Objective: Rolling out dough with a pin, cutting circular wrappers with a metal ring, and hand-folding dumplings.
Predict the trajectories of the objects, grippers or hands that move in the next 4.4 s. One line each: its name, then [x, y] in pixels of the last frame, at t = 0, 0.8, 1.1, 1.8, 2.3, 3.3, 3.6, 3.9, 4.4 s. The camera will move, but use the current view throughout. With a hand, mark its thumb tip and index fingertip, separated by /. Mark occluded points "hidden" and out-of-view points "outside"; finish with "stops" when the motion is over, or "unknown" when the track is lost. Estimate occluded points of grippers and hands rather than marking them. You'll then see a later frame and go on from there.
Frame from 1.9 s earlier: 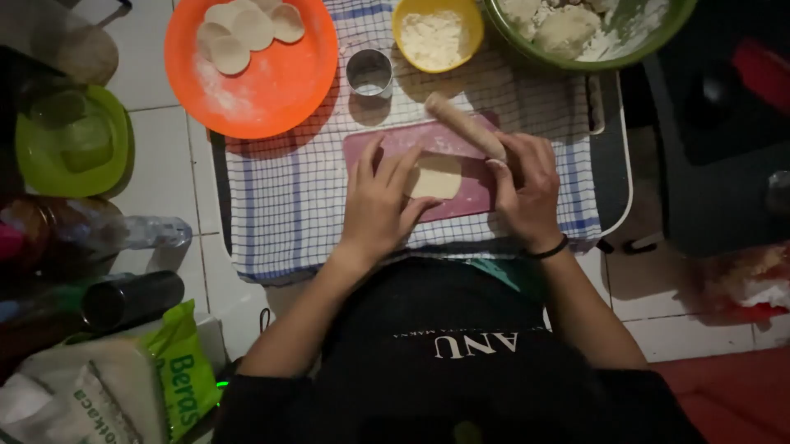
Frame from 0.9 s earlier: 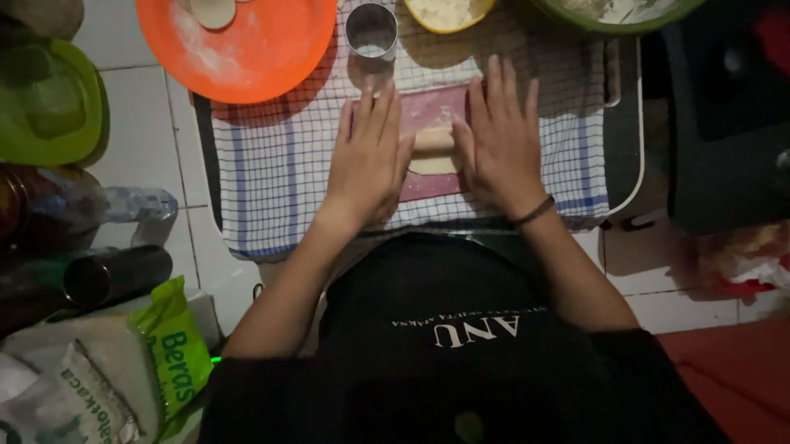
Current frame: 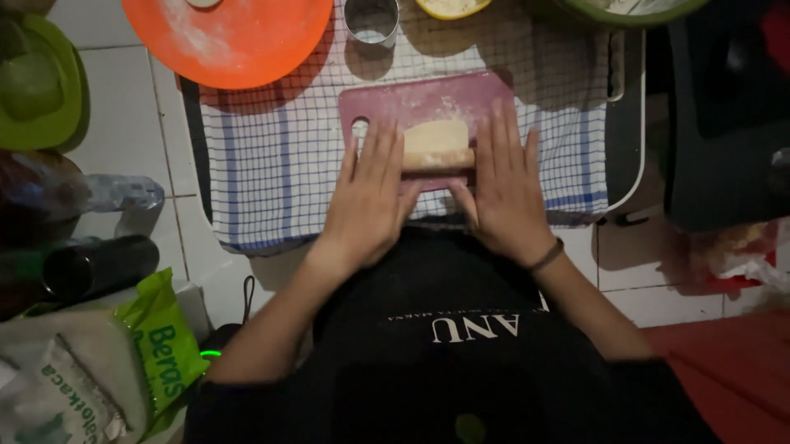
wooden rolling pin: [437, 159] [435, 139] [442, 182] [444, 183] [441, 152] [446, 163] [442, 140] [446, 180] [446, 148]
left hand: [424, 186]/[402, 133] [425, 145]/[397, 90] [435, 227]/[413, 167] [437, 233]/[423, 173] [441, 186]/[424, 118] [440, 197]/[429, 135] [443, 159]/[428, 93] [444, 233]/[431, 170] [446, 176]/[425, 109]
right hand: [445, 180]/[480, 119] [440, 130]/[476, 70] [448, 213]/[478, 152] [446, 211]/[477, 148] [442, 151]/[476, 91] [443, 163]/[478, 105] [440, 119]/[483, 65] [445, 199]/[481, 142] [447, 143]/[486, 82]

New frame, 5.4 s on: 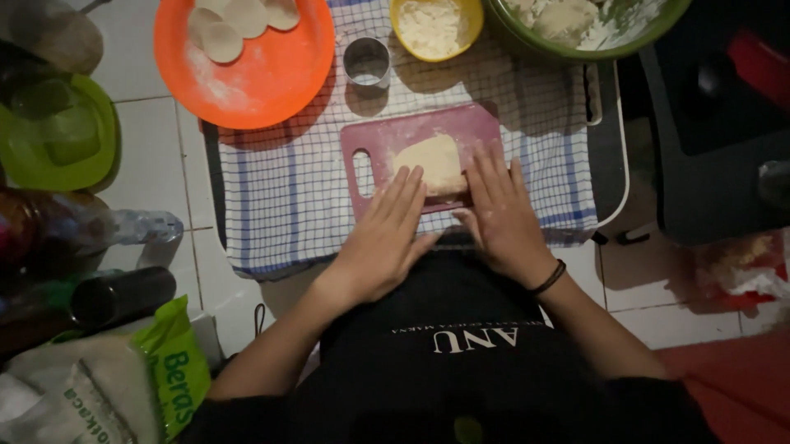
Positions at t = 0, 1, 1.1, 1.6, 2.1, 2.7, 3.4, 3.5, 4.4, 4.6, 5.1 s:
wooden rolling pin: [442, 186] [525, 111] stops
metal ring cutter: [367, 63] [365, 64] [365, 64] [367, 72] [427, 150] stops
left hand: [437, 238]/[424, 182] [386, 101]/[371, 91] [385, 99]/[371, 93] [379, 103]/[380, 95] [433, 180]/[421, 164] [434, 187]/[427, 149] [416, 179]/[425, 131] [423, 185]/[434, 121] [419, 165]/[426, 134] [418, 163]/[427, 132] [419, 182]/[423, 137]
right hand: [451, 211]/[466, 161] [438, 210]/[439, 167] [429, 217]/[430, 178] [433, 191]/[435, 148] [440, 182]/[447, 140] [441, 182]/[448, 138] [423, 173]/[439, 125] [421, 173]/[438, 120] [430, 174]/[435, 121] [431, 175]/[432, 123] [425, 182]/[410, 131]

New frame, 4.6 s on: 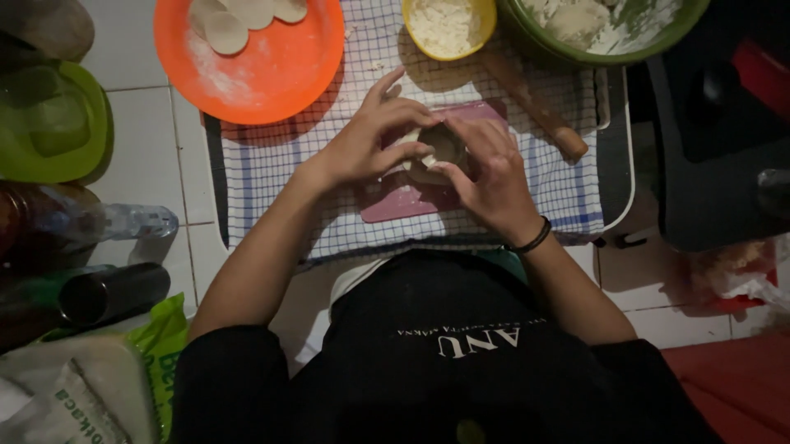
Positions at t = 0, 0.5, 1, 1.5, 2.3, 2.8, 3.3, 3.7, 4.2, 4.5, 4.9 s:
metal ring cutter: [439, 147] [438, 148] [436, 147] [438, 147] [442, 146] [440, 145] [443, 145] [443, 148] [441, 149] [442, 144] [420, 113]
left hand: [426, 156]/[436, 124] [426, 176]/[431, 130] [412, 178]/[429, 137] [416, 172]/[428, 129] [432, 183]/[439, 91] [420, 184]/[445, 89] [416, 180]/[442, 89] [417, 175]/[439, 93] [420, 182]/[439, 97] [428, 183]/[445, 117] [428, 148]/[428, 85]
right hand: [439, 167]/[442, 115] [433, 175]/[419, 123] [428, 183]/[417, 156] [438, 176]/[419, 116] [434, 172]/[450, 107] [431, 170]/[440, 107] [425, 163]/[444, 108] [424, 166]/[440, 114] [435, 182]/[446, 109] [477, 147]/[494, 94] [480, 145]/[486, 112]

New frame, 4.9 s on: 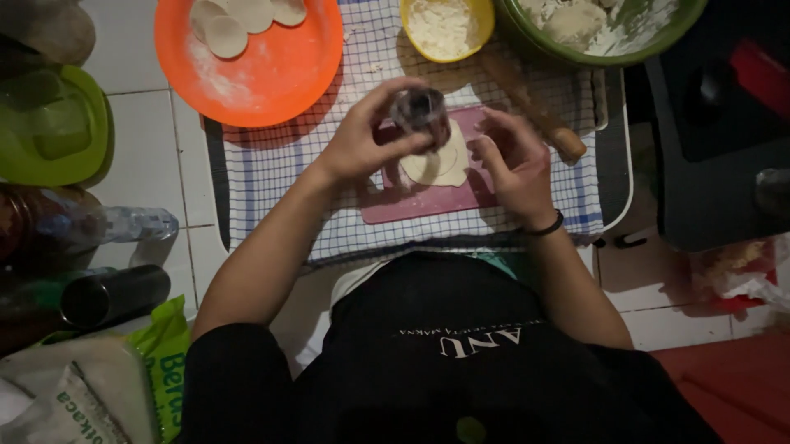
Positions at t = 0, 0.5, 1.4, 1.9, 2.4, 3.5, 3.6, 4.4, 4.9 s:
metal ring cutter: [418, 113] [386, 86] [382, 64] stops
left hand: [427, 149]/[426, 86] [388, 120]/[380, 55] [393, 121]/[393, 109] [392, 121]/[393, 113] [392, 121]/[392, 113] [403, 130]/[402, 113] [399, 130]/[399, 115] [400, 133]/[404, 118] [385, 125]/[384, 121]
right hand: [478, 146]/[484, 113] [468, 146]/[460, 128] [458, 134]/[453, 117] [456, 133]/[451, 120] stops

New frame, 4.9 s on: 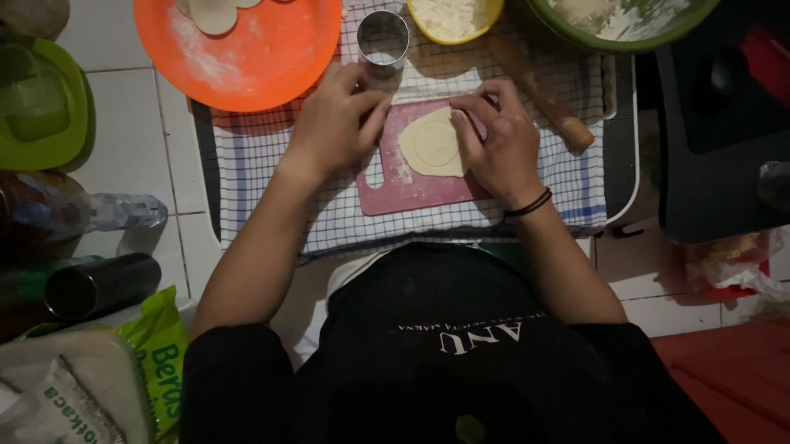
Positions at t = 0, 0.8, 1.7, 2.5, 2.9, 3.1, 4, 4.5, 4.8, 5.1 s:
piece of rolled dough: [432, 143] [437, 145] [438, 146] [440, 146] [435, 159] [436, 158] [433, 158] [413, 158] stops
round dough wrapper: [434, 143] [434, 143] [438, 142] [441, 136] [430, 136] [431, 135] [432, 132] [346, 87] [243, 35] [217, 9]
left hand: [385, 105]/[384, 100] [408, 119]/[405, 98] [414, 117]/[418, 102] [424, 140]/[422, 135] [422, 141]/[416, 128] [424, 146]/[414, 132] [417, 135]/[418, 125] [332, 91]/[328, 72] [221, 40]/[221, 33] [195, 16]/outside
right hand: [456, 117]/[454, 106] [460, 115]/[466, 110] [464, 120]/[465, 114] [469, 117]/[465, 111] [447, 141]/[442, 122] [444, 145]/[442, 117] [438, 141]/[442, 120] [368, 81]/[367, 69] [266, 32]/[260, 23] outside

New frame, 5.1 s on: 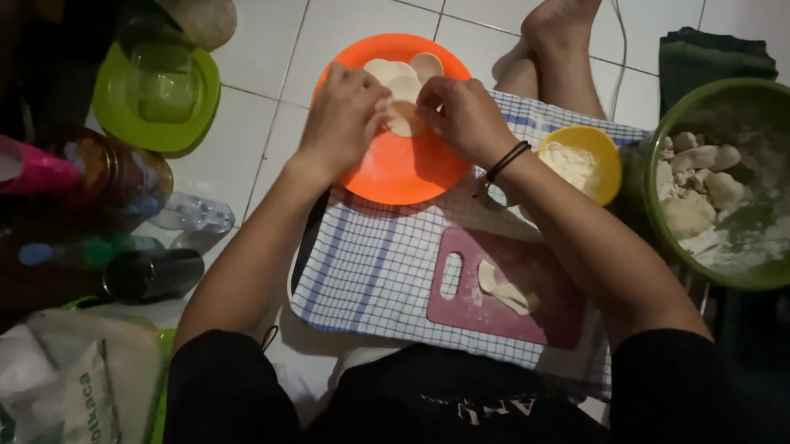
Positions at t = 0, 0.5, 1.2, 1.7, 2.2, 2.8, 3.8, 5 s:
piece of rolled dough: [504, 290] [504, 290] [504, 290] [534, 282] [550, 278] [564, 281] [552, 284] [573, 282]
round dough wrapper: [404, 117] [403, 99] [430, 95] stops
left hand: [385, 117]/[387, 98] [377, 104]/[375, 100] [470, 181]/[472, 174] [517, 283]/[527, 267] [556, 286]/[553, 275] [567, 303]/[581, 291] [553, 297]/[558, 289] [557, 283]/[564, 276]
right hand: [425, 113]/[425, 109] [425, 100]/[424, 96] [536, 227]/[524, 209] [556, 303]/[554, 293] [555, 292]/[556, 288] [562, 284]/[571, 272] [552, 301]/[563, 285] [581, 283]/[582, 278]

